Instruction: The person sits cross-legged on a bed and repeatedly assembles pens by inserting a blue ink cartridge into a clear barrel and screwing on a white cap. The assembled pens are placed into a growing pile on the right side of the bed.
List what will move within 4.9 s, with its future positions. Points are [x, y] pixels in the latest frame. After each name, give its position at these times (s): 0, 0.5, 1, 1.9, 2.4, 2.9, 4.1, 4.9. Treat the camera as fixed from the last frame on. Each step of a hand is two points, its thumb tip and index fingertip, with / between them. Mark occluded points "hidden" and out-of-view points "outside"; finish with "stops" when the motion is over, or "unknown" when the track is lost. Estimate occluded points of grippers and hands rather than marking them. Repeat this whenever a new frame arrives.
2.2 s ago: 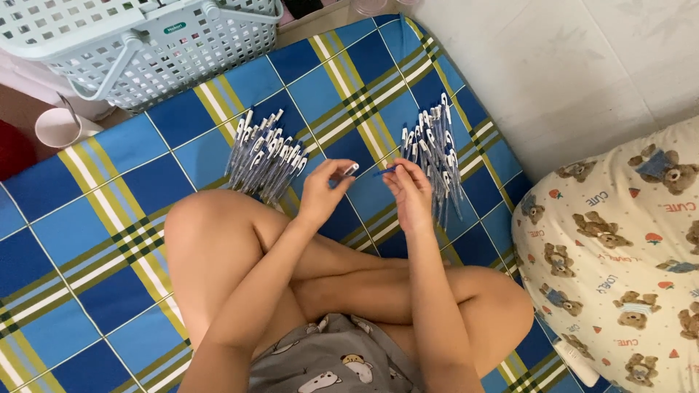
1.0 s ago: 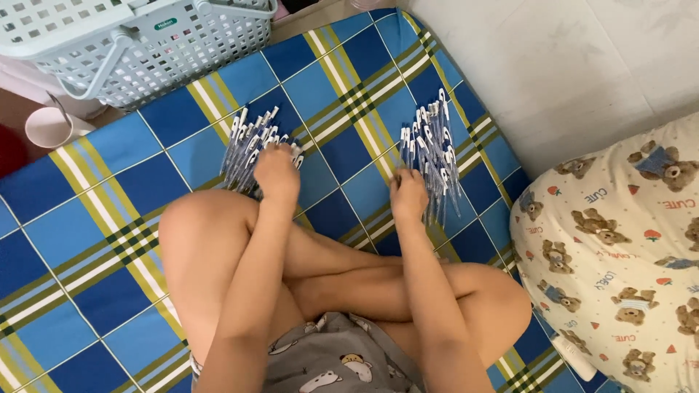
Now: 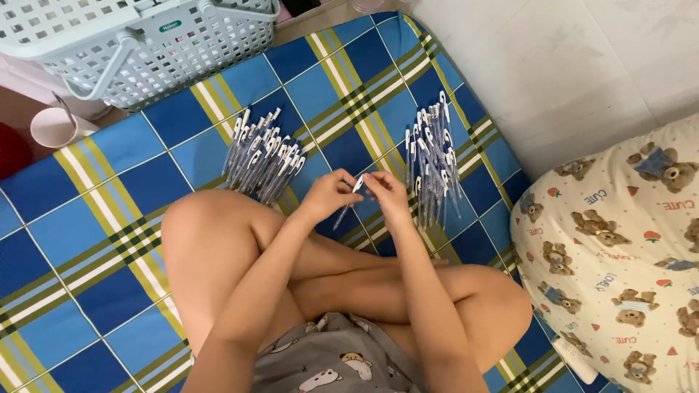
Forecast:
clear pen with white clip: [348, 202] [352, 192] [352, 190] [354, 149] [324, 152] [328, 185] [339, 183] [348, 187]
blue ink cartridge: hidden hidden [367, 177] [373, 185] [381, 163] [384, 178] [379, 175] [368, 177]
left hand: [361, 199]/[355, 187] [358, 195]/[361, 189] [356, 188]/[365, 184] [361, 163]/[364, 167] [335, 150]/[340, 140] [333, 160]/[344, 163] [348, 188]/[355, 172] [353, 192]/[358, 177]
right hand: [363, 174]/[365, 176] [371, 170]/[365, 171] [375, 169]/[367, 169] [373, 169]/[362, 178] [392, 168]/[392, 162] [387, 166]/[384, 176] [401, 160]/[395, 177] [383, 167]/[377, 166]

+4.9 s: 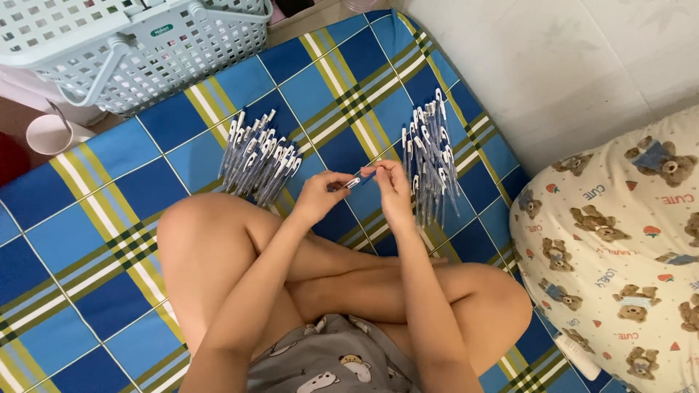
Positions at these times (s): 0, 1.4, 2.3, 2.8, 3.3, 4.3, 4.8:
clear pen with white clip: hidden [408, 165] [344, 180] [348, 190] [347, 187] [326, 178] [324, 187]
blue ink cartridge: hidden hidden hidden hidden [385, 189] [384, 175] [380, 182]
left hand: [349, 191]/[354, 177] [277, 157]/[273, 149] [351, 186]/[350, 174] [354, 195]/[355, 187] [348, 189]/[353, 186] [330, 165]/[332, 151] [325, 161]/[342, 163]
right hand: [378, 166]/[373, 166] [403, 183]/[410, 185] [368, 169]/[363, 171] [362, 170]/[361, 171] [392, 169]/[388, 172] [390, 164]/[385, 170] [383, 164]/[378, 176]

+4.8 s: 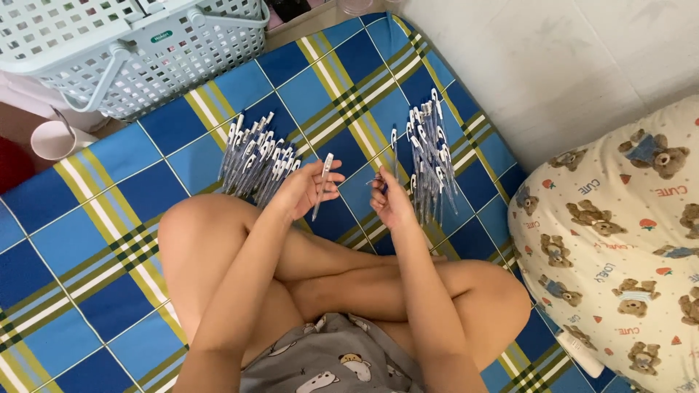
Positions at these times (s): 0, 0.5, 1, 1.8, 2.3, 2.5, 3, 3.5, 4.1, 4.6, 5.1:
clear pen with white clip: [322, 187] [332, 182] [334, 187] [338, 189] [338, 191] [338, 194] [337, 195] hidden hidden hidden hidden
blue ink cartridge: [378, 181] [371, 173] [368, 174] [359, 180] [355, 187] hidden hidden hidden hidden hidden hidden
clear pen with white clip: [394, 153] [394, 153] [394, 153] [394, 153] [394, 153] [394, 153] [394, 153] [393, 162] [336, 178] [350, 188] [335, 179]
left hand: [323, 162]/[340, 163] [342, 188]/[344, 173] [341, 191]/[344, 180] [345, 197]/[346, 183] [345, 198]/[345, 186] [342, 200]/[345, 191] [338, 197]/[343, 192] [287, 162]/[284, 151] [346, 180]/[344, 179] [352, 186]/[358, 185] [341, 181]/[346, 179]
right hand: [380, 164]/[376, 176] [396, 159]/[389, 176] [376, 164]/[375, 178] [373, 166]/[366, 168] [357, 175]/[357, 187] [359, 173]/[362, 199] [352, 190]/[348, 191] [390, 176]/[389, 172] [348, 183]/[350, 171] [380, 163]/[371, 161] [367, 174]/[360, 177]

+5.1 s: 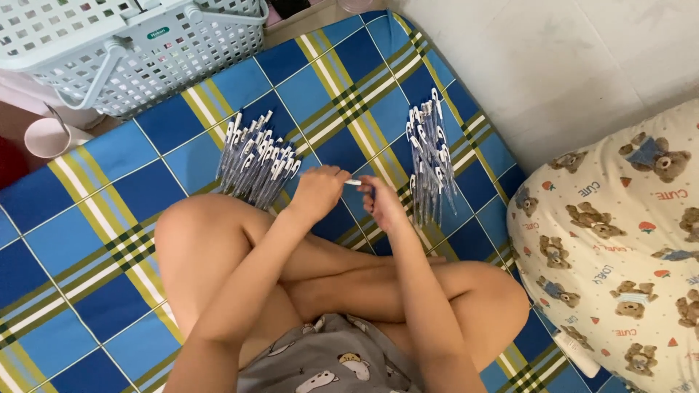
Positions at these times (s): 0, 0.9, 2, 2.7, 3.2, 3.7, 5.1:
clear pen with white clip: [334, 180] [316, 140] [325, 174] [327, 178] [344, 189] [345, 195] hidden
blue ink cartridge: [367, 189] [368, 171] [371, 173] [370, 178] [372, 180] [368, 181] hidden
left hand: [340, 182]/[346, 179] [324, 146]/[331, 149] [326, 175]/[338, 168] [328, 177]/[339, 172] [346, 190]/[355, 180] [348, 193]/[357, 184] [295, 167]/[289, 153]
right hand: [366, 175]/[360, 178] [372, 172]/[371, 171] [385, 170]/[385, 181] [380, 175]/[381, 182] [384, 170]/[374, 166] [379, 168]/[369, 165] [410, 186]/[416, 184]

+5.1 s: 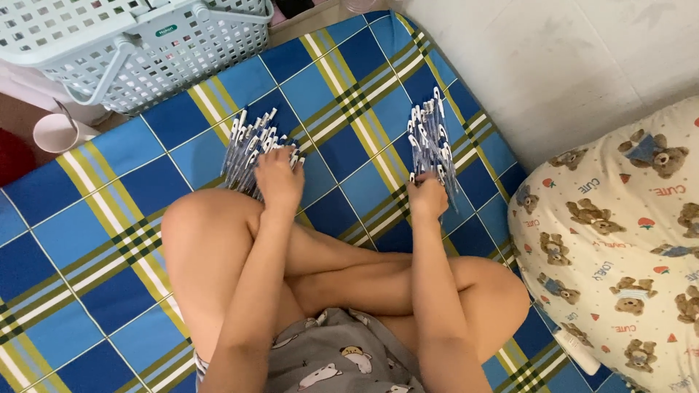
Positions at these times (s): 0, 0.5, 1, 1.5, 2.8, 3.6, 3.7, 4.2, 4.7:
clear pen with white clip: [416, 186] [354, 188] [351, 191] [349, 196] [320, 145] [322, 182] [324, 183] [334, 185] [336, 185]
blue ink cartridge: hidden hidden hidden [383, 177] [372, 173] [382, 176] [379, 177] [374, 174] [361, 172]
left hand: [298, 165]/[293, 151] [355, 199]/[356, 182] [352, 197]/[357, 188] [351, 200]/[357, 189] [331, 155]/[339, 151] [325, 168]/[331, 159] [325, 168]/[330, 159] [341, 192]/[343, 178] [341, 191]/[345, 178]
right hand: [411, 184]/[418, 182] [356, 185]/[357, 182] [364, 171]/[364, 173] [408, 156]/[399, 160] [377, 172]/[376, 168] [391, 164]/[382, 170] [387, 164]/[380, 170] [404, 159]/[387, 167] [382, 171]/[364, 167]

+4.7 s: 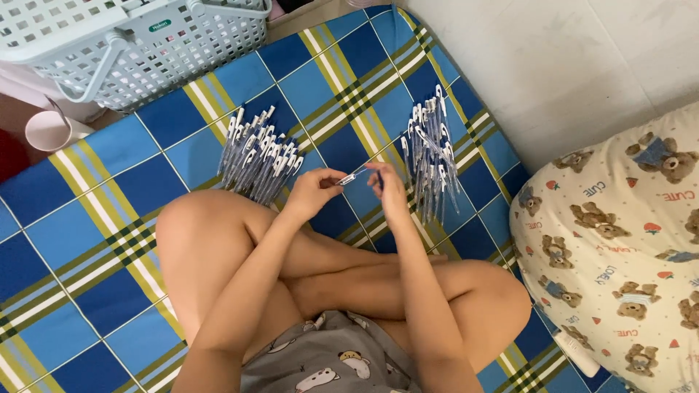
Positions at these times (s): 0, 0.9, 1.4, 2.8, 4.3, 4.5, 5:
clear pen with white clip: [408, 159] [408, 159] [408, 159] [354, 191] [349, 158] [348, 146] [326, 166]
blue ink cartridge: hidden hidden hidden hidden [376, 185] [378, 178] [383, 160]
left hand: [342, 190]/[347, 177] [347, 191]/[350, 179] [342, 198]/[349, 194] [356, 193]/[360, 186] [358, 167]/[360, 171] [357, 155]/[359, 160] [336, 167]/[338, 149]
right hand: [384, 170]/[366, 166] [372, 167]/[369, 167] [351, 183]/[360, 215] [367, 165]/[362, 165] [379, 161]/[370, 180] [378, 164]/[371, 168] [396, 161]/[391, 159]

